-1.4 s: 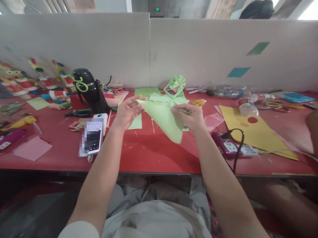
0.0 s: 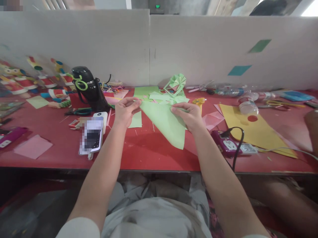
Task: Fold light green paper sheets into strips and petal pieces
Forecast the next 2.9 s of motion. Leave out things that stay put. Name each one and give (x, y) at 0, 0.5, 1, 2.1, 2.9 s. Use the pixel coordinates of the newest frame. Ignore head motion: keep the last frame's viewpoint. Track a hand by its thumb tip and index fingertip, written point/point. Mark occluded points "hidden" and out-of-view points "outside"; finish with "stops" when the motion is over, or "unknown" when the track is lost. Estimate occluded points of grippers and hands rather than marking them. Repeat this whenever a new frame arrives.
light green paper sheet: (167, 120) (163, 120) (160, 117) (158, 121) (156, 124)
left hand: (141, 101)/(137, 100) (160, 113)/(156, 109) unknown
right hand: (171, 109)/(171, 108) (167, 109)/(168, 108) (166, 109)/(168, 108) (163, 112)/(165, 110) (160, 115)/(162, 113)

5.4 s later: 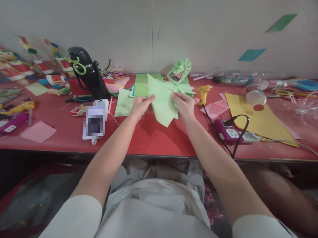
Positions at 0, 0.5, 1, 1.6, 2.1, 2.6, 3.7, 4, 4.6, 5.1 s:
light green paper sheet: (162, 100) (164, 98) (166, 95) (165, 96) (162, 97) (156, 110) (150, 124) (142, 116) (145, 121) (149, 118)
left hand: (156, 94)/(150, 101) (161, 99)/(157, 105) (162, 100)/(157, 110) (154, 101)/(153, 105) (150, 99)/(147, 103) (146, 103)/(146, 106) (148, 112)/(148, 114) (138, 106)/(138, 109) (151, 108)/(152, 108) (147, 107)/(146, 108)
right hand: (171, 94)/(172, 94) (174, 93)/(176, 92) (178, 91)/(179, 90) (176, 94)/(178, 92) (170, 99)/(173, 97) (168, 100)/(169, 97) (166, 117)/(170, 120) (179, 105)/(182, 109) (163, 107)/(164, 109) (168, 101)/(167, 104)

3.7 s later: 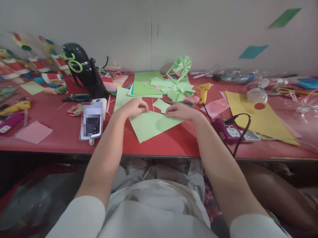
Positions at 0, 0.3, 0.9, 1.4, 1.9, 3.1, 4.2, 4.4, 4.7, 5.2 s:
light green paper sheet: (150, 123) (141, 116) (144, 121) (148, 117) (169, 78) (159, 101) (163, 121) (162, 114) (159, 96) (161, 108)
left hand: (147, 111)/(148, 113) (137, 105)/(137, 108) (150, 107)/(152, 107) (147, 106)/(146, 108) (137, 95)/(136, 96) (149, 97)/(147, 95) (156, 114)/(160, 106) (156, 112)/(159, 106) (150, 100)/(148, 97) (158, 105)/(157, 99)
right hand: (166, 116)/(170, 119) (179, 104)/(182, 108) (163, 106)/(164, 108) (168, 100)/(167, 103) (197, 82)/(194, 84) (164, 101)/(167, 102) (165, 110)/(163, 112) (165, 102)/(161, 101) (173, 96)/(172, 93) (162, 106)/(164, 102)

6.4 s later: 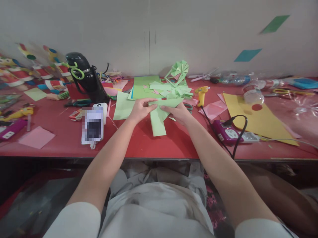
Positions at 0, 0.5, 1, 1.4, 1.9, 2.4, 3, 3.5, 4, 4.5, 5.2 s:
light green paper sheet: (160, 111) (161, 107) (163, 104) (163, 104) (162, 104) (160, 106) stops
left hand: (158, 106)/(158, 101) (156, 99)/(155, 97) (157, 102)/(154, 99) (157, 103)/(154, 99) (156, 101)/(152, 98) (157, 99)/(153, 98) (159, 100)/(157, 98) (160, 101)/(157, 98) (160, 102)/(157, 98) (160, 102)/(157, 99) (158, 99)/(155, 98)
right hand: (161, 107)/(162, 104) (164, 102)/(165, 103) (168, 101)/(169, 101) (167, 101)/(168, 100) (166, 101)/(166, 103) (165, 101)/(165, 100) (161, 103)/(161, 98) (161, 103)/(161, 99) (161, 103)/(161, 100) (161, 104)/(160, 101) (164, 100)/(165, 99)

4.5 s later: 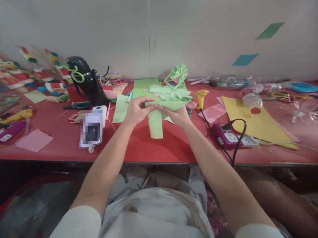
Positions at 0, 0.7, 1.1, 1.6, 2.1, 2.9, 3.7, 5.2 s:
light green paper sheet: (158, 112) (160, 112) (160, 110) (161, 111) (161, 111) (162, 109) (163, 104) (162, 102)
left hand: (159, 106)/(156, 102) (157, 103)/(155, 102) (156, 104)/(153, 104) (155, 104)/(151, 109) (156, 100)/(150, 109) (160, 105)/(156, 109) (163, 108)/(159, 113) (150, 109)/(149, 111)
right hand: (160, 107)/(160, 104) (163, 104)/(164, 102) (163, 104)/(164, 107) (163, 105)/(163, 109) (164, 103)/(165, 103) (166, 101)/(167, 99) (168, 98)/(170, 97) (178, 95)/(177, 95)

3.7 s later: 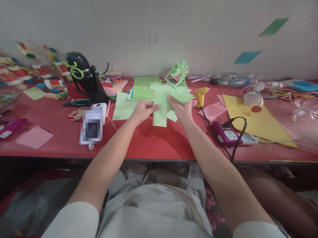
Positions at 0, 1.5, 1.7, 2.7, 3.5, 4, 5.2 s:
light green paper sheet: (163, 101) (162, 100) (162, 110) (154, 124) (163, 109) (162, 107) (160, 130)
left hand: (163, 106)/(159, 110) (150, 107)/(149, 109) (145, 109)/(147, 112) (154, 111)/(153, 112) (141, 109)/(139, 111) (146, 97)/(143, 101) (159, 108)/(156, 112)
right hand: (168, 95)/(170, 94) (178, 92)/(178, 93) (170, 99)/(171, 100) (158, 109)/(157, 111) (173, 98)/(173, 99) (171, 99)/(173, 100) (161, 112)/(164, 116)

